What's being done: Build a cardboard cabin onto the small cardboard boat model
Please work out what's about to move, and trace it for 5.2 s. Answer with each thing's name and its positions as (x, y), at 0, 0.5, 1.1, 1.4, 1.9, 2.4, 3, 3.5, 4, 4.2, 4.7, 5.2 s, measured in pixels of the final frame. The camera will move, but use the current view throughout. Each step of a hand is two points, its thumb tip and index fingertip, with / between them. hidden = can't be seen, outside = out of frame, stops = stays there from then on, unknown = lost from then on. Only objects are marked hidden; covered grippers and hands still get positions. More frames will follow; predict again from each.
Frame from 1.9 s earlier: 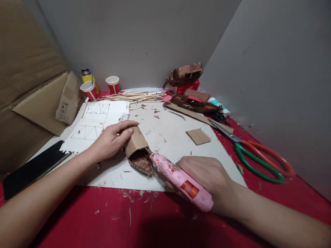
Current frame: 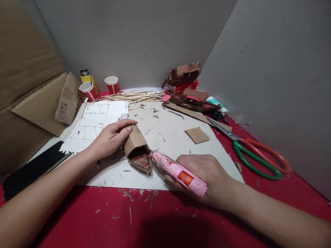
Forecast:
pink hot glue gun: (178, 173) (175, 185) (165, 181) (165, 183) (161, 181) (159, 181) (176, 181) (171, 178) (187, 174) (208, 175) (212, 168) (213, 173)
left hand: (131, 128)/(137, 125) (132, 128)/(138, 125) (133, 129)/(139, 125) (132, 129)/(138, 125) (133, 129)/(139, 125) (132, 129)/(139, 126) (132, 130)/(138, 125) (133, 128)/(138, 125) (132, 129)/(137, 125) (132, 128)/(137, 125) (131, 122)/(131, 115) (117, 139)/(115, 124)
right hand: (171, 172)/(183, 180) (164, 183)/(180, 190) (157, 180)/(173, 186) (157, 182)/(172, 188) (157, 181)/(168, 186) (156, 182)/(167, 185) (165, 183)/(181, 187) (165, 178)/(178, 183) (177, 174)/(190, 180) (193, 174)/(206, 182) (214, 178)/(221, 172) (253, 148)/(261, 151)

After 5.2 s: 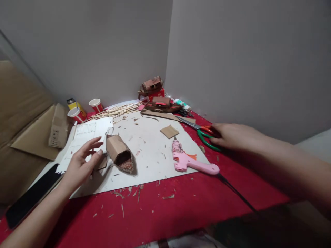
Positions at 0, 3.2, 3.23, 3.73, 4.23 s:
scissors with red and green handles: (199, 128) (187, 132) (186, 132) (181, 130) (173, 128)
left hand: (102, 150)/(101, 139) (97, 154)/(95, 149) (97, 157)/(95, 152) (99, 159)/(94, 163) (90, 169)/(89, 167)
right hand: (209, 134)/(213, 134) (178, 136)/(180, 127) (178, 137)/(179, 127) unknown

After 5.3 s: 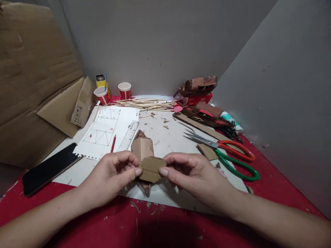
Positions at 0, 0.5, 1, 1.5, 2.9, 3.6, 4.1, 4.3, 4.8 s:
small cardboard boat with plain cabin: (143, 152) (143, 152) (141, 162) (139, 160) hidden (138, 161) (143, 154) (145, 153) (148, 154)
rounded cardboard piece: (152, 169) (153, 184) (146, 168) (152, 182) (139, 169) (138, 168) (145, 159) (148, 158) (149, 159)
left hand: (144, 169)/(140, 173) (138, 189)/(143, 197) (143, 152)/(152, 145) (143, 150)/(155, 146) unknown
right hand: (156, 174)/(162, 176) (166, 183)/(159, 184) (163, 171)/(156, 172) (172, 191)/(160, 187) (152, 171)/(148, 175) (149, 165)/(151, 161) (152, 160)/(156, 154) (154, 162)/(155, 150) (149, 156)/(144, 126)

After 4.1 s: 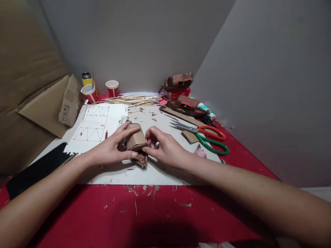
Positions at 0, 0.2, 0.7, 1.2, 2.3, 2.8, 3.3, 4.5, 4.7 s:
small cardboard boat with plain cabin: (136, 143) (138, 142) (141, 143) (143, 142) (192, 182) (201, 214) (190, 200) (192, 208) (185, 205)
rounded cardboard piece: (139, 147) (140, 146) (140, 146) (141, 145) (178, 182) (188, 214) (180, 199) (183, 206) (177, 202)
left hand: (137, 156)/(141, 129) (138, 151)/(142, 128) (139, 148)/(142, 129) (138, 147)/(141, 128) (181, 196)/(172, 137) (190, 205)/(210, 169) (192, 203)/(195, 162) (194, 205)/(203, 175) (185, 196)/(194, 174)
right hand: (145, 148)/(148, 142) (147, 150)/(146, 138) (142, 145)/(135, 118) (139, 146)/(130, 117) (194, 132)/(168, 152) (184, 148)/(175, 171) (175, 149)/(169, 168) (173, 153)/(164, 168) (170, 154)/(161, 169)

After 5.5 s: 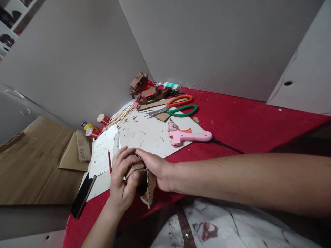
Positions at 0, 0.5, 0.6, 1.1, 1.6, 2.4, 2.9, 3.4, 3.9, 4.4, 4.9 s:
small cardboard boat with plain cabin: (141, 176) (142, 179) (143, 179) (143, 177) (136, 171) (140, 161) (131, 162) (129, 154) (129, 150) stops
rounded cardboard piece: (139, 177) (137, 177) (137, 178) (138, 175) (132, 170) (144, 159) (135, 163) (134, 153) stops
left hand: (137, 170)/(141, 161) (143, 171)/(144, 164) (144, 171)/(144, 165) (145, 169)/(145, 162) (141, 177)/(129, 145) (116, 149)/(126, 144) (113, 145)/(117, 146) (118, 138)/(123, 140) (116, 140)/(123, 137) (118, 142)/(123, 136) (122, 142)/(127, 137)
right hand: (132, 153)/(125, 160) (131, 153)/(127, 160) (132, 153)/(128, 160) (133, 153)/(129, 162) (135, 150)/(128, 161) (131, 145)/(124, 159) (128, 140)/(133, 134) (128, 156)/(121, 136) (129, 153)/(121, 135) (130, 156)/(118, 135) (132, 155)/(119, 137)

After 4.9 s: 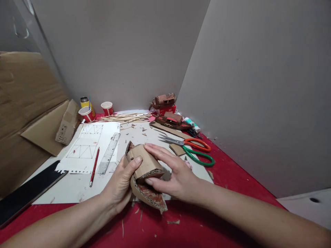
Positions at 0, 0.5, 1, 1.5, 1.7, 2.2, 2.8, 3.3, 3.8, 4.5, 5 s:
small cardboard boat with plain cabin: (145, 171) (145, 172) (144, 174) (144, 169) (145, 167) (143, 169) (145, 168) (146, 168) (141, 170) (140, 165) (141, 161)
rounded cardboard piece: (151, 176) (149, 180) (149, 182) (148, 178) (148, 177) (146, 180) (151, 175) (151, 176) (144, 178) (141, 172) (143, 168)
left hand: (143, 156)/(140, 147) (141, 157)/(146, 158) (143, 161)/(143, 147) (139, 153)/(142, 143) (133, 148)/(146, 146) (140, 154)/(141, 141) (143, 160)/(144, 144) (145, 162)/(145, 143) (141, 158)/(146, 149) (139, 153)/(145, 153) (135, 152)/(144, 150)
right hand: (146, 180)/(141, 146) (149, 181)/(143, 144) (151, 184)/(145, 145) (150, 179)/(147, 137) (151, 177)/(149, 135) (144, 182)/(136, 143) (147, 176)/(140, 137) (146, 176)/(140, 138) (140, 181)/(130, 142) (143, 173)/(136, 137) (144, 170)/(141, 130)

